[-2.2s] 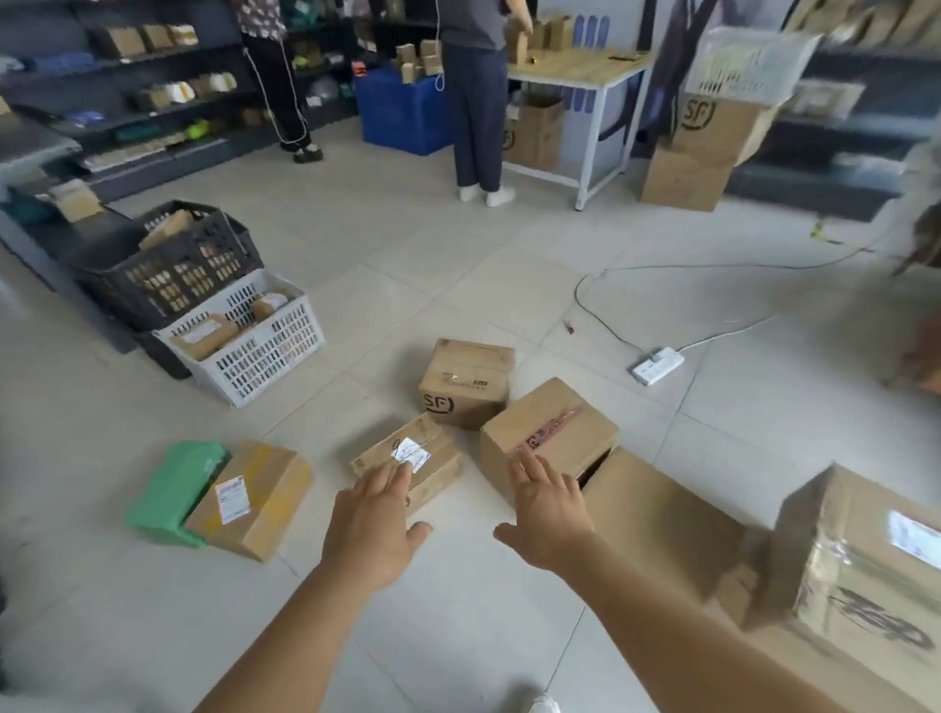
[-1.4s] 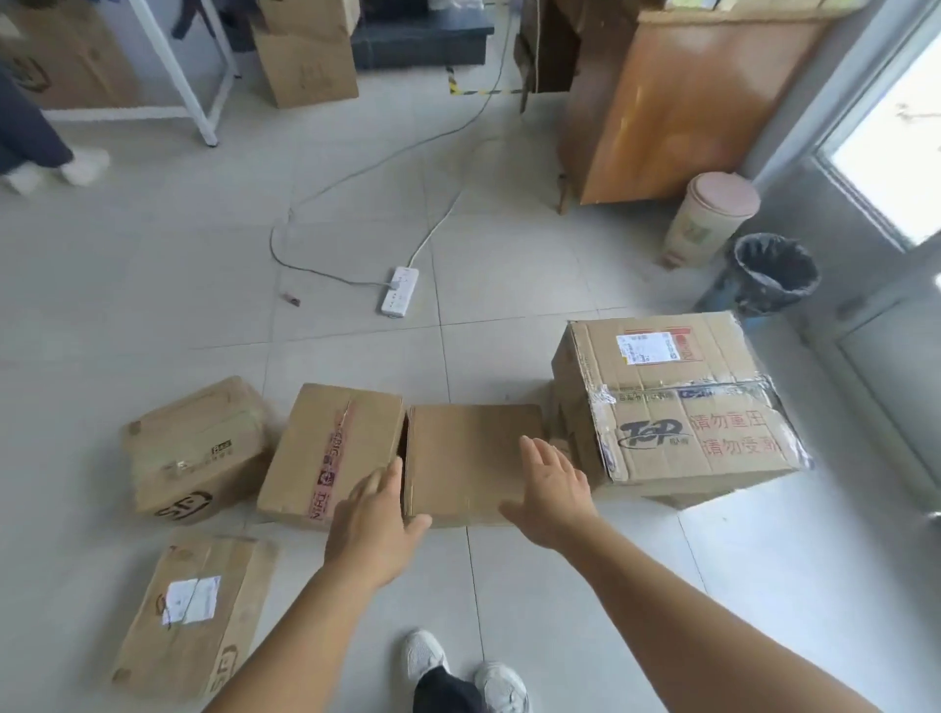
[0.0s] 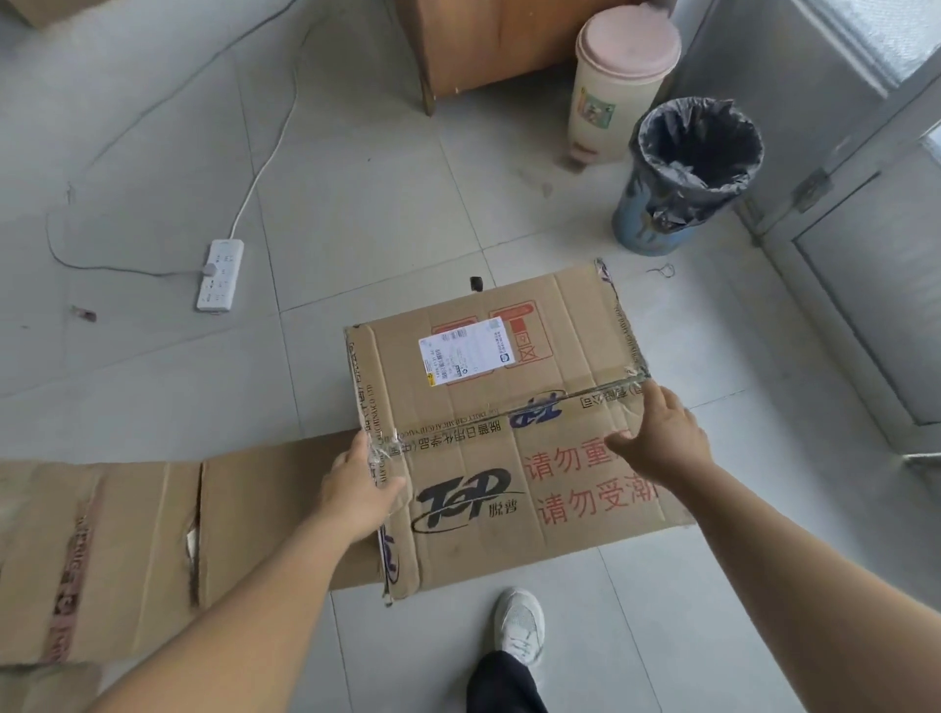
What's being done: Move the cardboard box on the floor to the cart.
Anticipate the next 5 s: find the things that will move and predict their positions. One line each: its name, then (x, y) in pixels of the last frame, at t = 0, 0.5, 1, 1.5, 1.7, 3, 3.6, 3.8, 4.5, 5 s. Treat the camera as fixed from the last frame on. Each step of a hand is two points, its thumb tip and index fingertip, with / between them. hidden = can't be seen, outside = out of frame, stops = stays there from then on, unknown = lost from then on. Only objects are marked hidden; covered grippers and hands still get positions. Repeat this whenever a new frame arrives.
cardboard box with TOP logo and red text: (512, 422) (518, 424) (478, 423) (222, 510) (6, 639) hidden hidden hidden hidden hidden
left hand: (401, 471)/(358, 425) (410, 467)/(350, 423) (348, 486)/(278, 441) outside outside unknown
right hand: (602, 437)/(646, 379) (598, 427)/(639, 364) (567, 423)/(609, 360) (364, 500)/(421, 383) (195, 584)/(250, 445) unknown

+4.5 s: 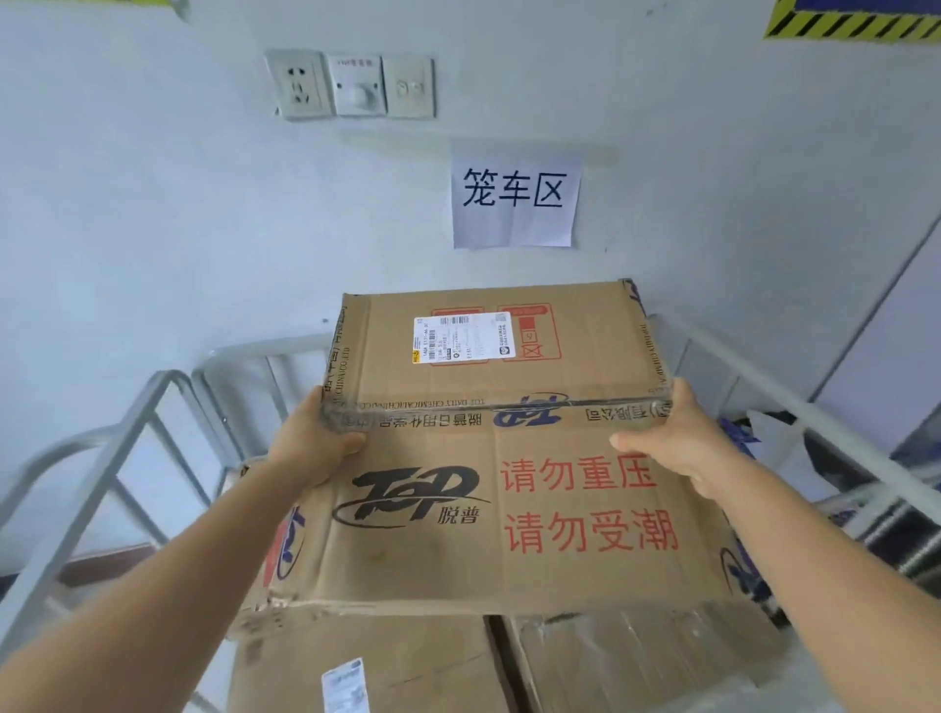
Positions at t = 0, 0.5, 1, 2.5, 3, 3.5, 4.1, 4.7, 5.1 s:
cardboard box with TOP logo and red text: (500, 428) (427, 556) (372, 624) (597, 519) (587, 453) (591, 443) stops
left hand: (364, 435)/(342, 400) (302, 588)/(273, 558) (237, 676)/(222, 645) (510, 537)/(488, 521) (518, 466)/(488, 440) (535, 457)/(523, 440) (546, 460)/(517, 436) (593, 442)/(579, 405) (681, 469)/(668, 420)
right hand: (611, 442)/(650, 402) (518, 535)/(550, 476) (455, 600)/(489, 552) (650, 492)/(660, 464) (635, 443)/(645, 421) (639, 433)/(655, 410) (626, 439)/(647, 414) (643, 448)/(655, 410) (733, 485)/(763, 442)

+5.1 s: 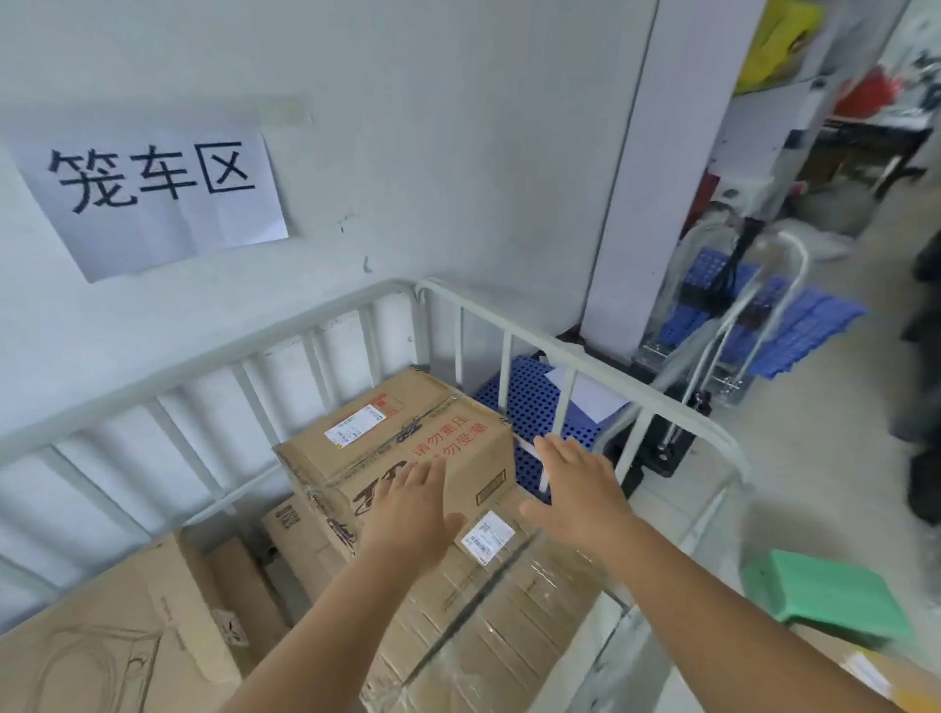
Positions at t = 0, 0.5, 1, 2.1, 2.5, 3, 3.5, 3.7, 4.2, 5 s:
left hand: (465, 502)/(440, 442) (789, 671)/(766, 564) outside unknown
right hand: (521, 493)/(538, 427) outside/(932, 639) outside unknown

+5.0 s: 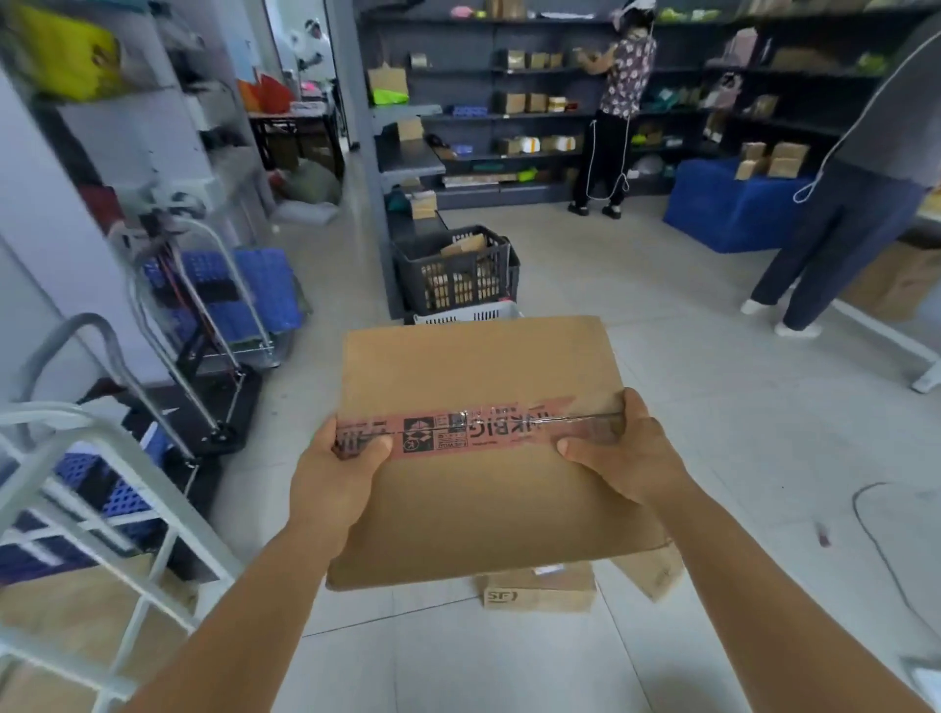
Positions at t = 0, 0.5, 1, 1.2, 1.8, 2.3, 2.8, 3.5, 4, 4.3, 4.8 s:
cardboard box with pink tape: (485, 441) (192, 364) outside hidden hidden hidden hidden hidden hidden hidden hidden
left hand: (383, 434)/(368, 419) (0, 401)/outside unknown
right hand: (557, 441)/(604, 404) (299, 332)/(352, 268) outside unknown

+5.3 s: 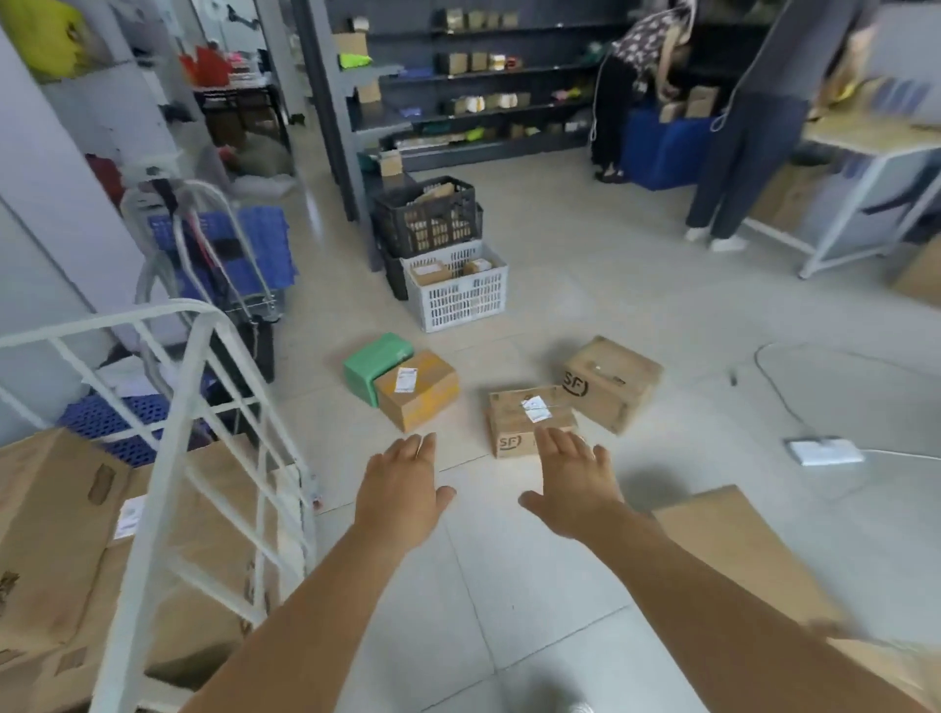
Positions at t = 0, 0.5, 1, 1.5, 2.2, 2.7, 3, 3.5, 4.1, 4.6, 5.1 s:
long cardboard box with green text and red 40: (894, 672) (894, 672) (894, 672) (894, 672) (894, 672) outside outside outside outside outside (779, 293)
left hand: (454, 472)/(430, 420) (686, 500)/(675, 445) (788, 507)/(777, 465) (820, 495)/(818, 466) outside (940, 691)/(928, 643) (913, 689)/(917, 635) outside outside (854, 353)/(823, 301) (711, 266)/(672, 229)
right hand: (518, 485)/(541, 418) (751, 553)/(788, 509) (891, 589)/(937, 568) (916, 590)/outside outside outside outside outside outside outside (933, 296)/outside

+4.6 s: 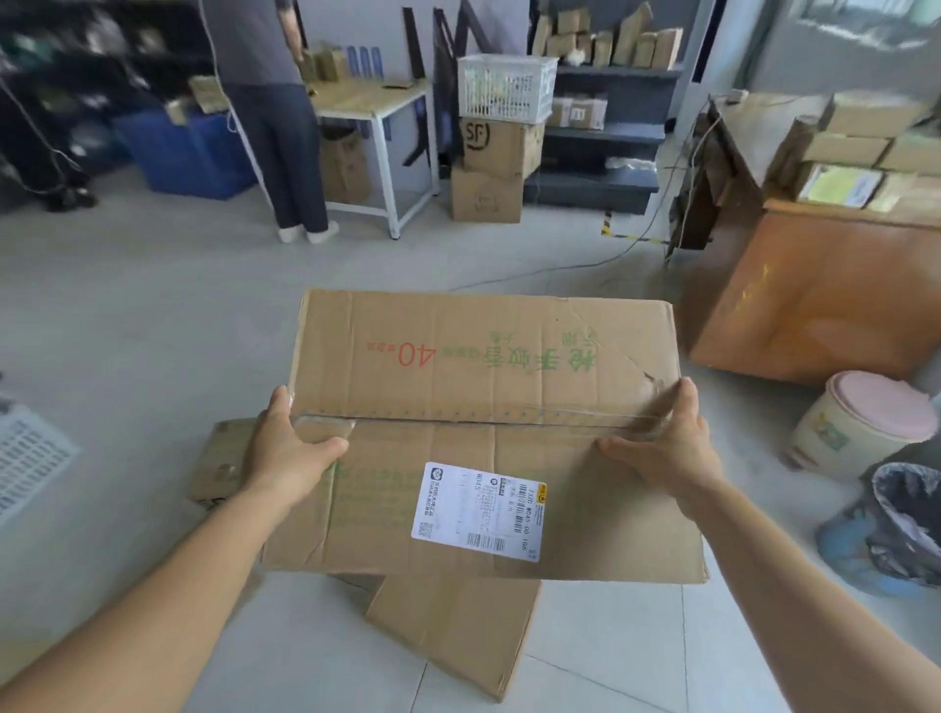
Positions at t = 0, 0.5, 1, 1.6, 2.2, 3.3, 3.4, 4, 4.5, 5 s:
long cardboard box with green text and red 40: (485, 431) (192, 404) outside hidden hidden hidden hidden hidden hidden hidden
left hand: (341, 438)/(280, 383) outside unknown
right hand: (598, 442)/(670, 385) (350, 350)/(399, 272) outside unknown

